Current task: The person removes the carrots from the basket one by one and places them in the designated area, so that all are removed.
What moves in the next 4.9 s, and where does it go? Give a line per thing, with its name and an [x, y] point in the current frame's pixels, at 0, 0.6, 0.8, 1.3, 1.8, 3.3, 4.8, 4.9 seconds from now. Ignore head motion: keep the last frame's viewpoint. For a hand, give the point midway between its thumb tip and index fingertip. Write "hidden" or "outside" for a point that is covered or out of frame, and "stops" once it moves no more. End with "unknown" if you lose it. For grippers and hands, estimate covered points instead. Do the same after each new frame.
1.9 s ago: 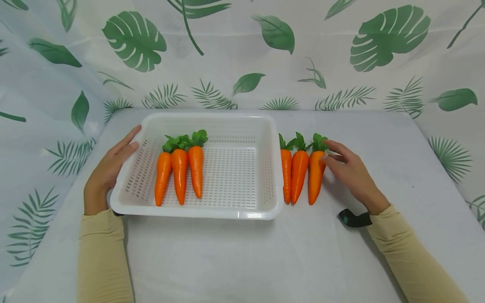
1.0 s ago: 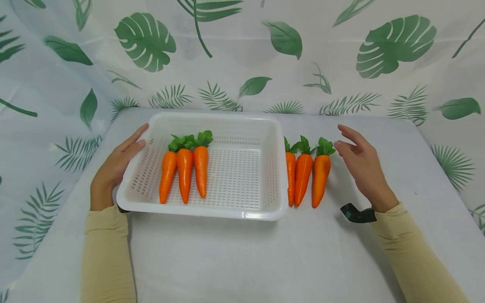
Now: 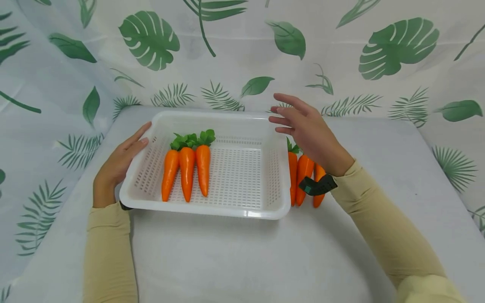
right hand: [285, 102] [239, 118] [225, 125] [211, 133] [207, 147] [204, 153] [206, 145] [206, 144]

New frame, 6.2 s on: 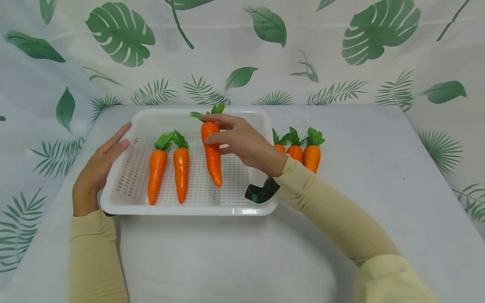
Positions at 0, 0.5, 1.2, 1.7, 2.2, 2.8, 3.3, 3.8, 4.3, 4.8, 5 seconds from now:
orange carrot with green leaves: [212, 150] [230, 151] [257, 149] [284, 149] [309, 154] [330, 159] [334, 161] [331, 164] [328, 166] stops
right hand: [212, 129] [230, 131] [259, 126] [289, 126] [312, 132] [335, 138] [337, 142] [337, 146] [333, 148] stops

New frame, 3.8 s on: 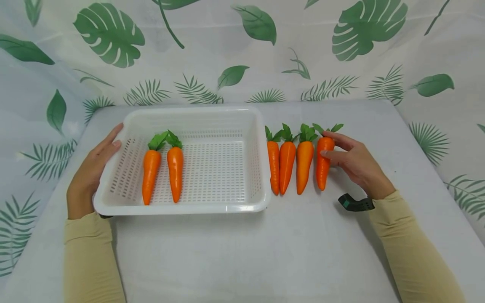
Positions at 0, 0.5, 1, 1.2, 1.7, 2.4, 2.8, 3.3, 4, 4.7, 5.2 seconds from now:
right hand: [329, 142] [326, 143] [324, 142] [323, 142] [325, 141] [335, 135] [352, 125] [359, 117] [326, 95] [275, 82] [241, 84]

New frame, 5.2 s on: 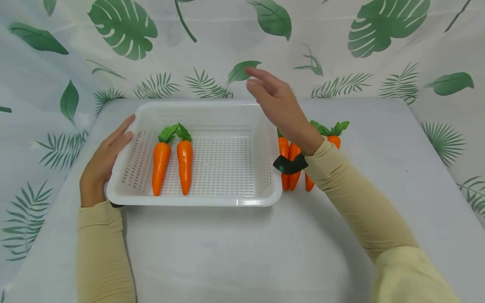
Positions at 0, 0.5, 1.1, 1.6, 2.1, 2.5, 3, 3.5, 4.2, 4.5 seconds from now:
right hand: [254, 78] [228, 93] [203, 111] [194, 127] [192, 140] [189, 146] [187, 148] [182, 150] stops

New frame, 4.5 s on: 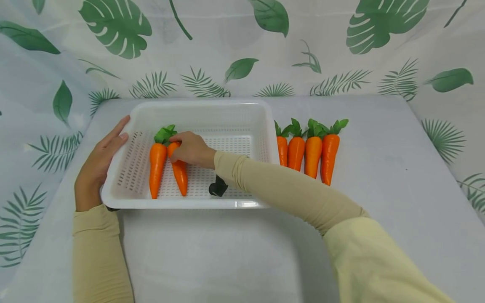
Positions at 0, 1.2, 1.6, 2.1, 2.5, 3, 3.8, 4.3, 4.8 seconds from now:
orange carrot with green leaves: [178, 165] [176, 164] [180, 162] [187, 158] [197, 152] [223, 148] [264, 146] [286, 148] [315, 151]
right hand: [180, 150] [177, 148] [181, 145] [189, 138] [198, 131] [224, 126] [268, 122] [293, 125] [322, 128]

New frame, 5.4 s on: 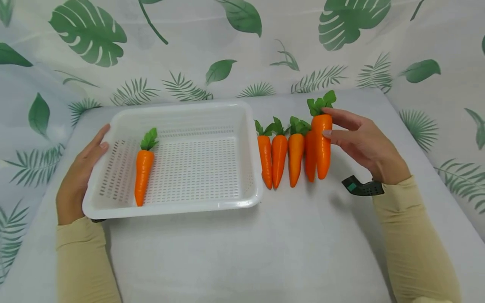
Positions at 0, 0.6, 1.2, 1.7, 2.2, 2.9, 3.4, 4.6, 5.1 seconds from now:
orange carrot with green leaves: [322, 142] [336, 143] [332, 147] [327, 148] [324, 148] [322, 143] stops
right hand: [329, 122] [339, 125] [338, 132] [332, 133] [331, 133] [340, 120] [342, 107] [264, 86] [236, 86]

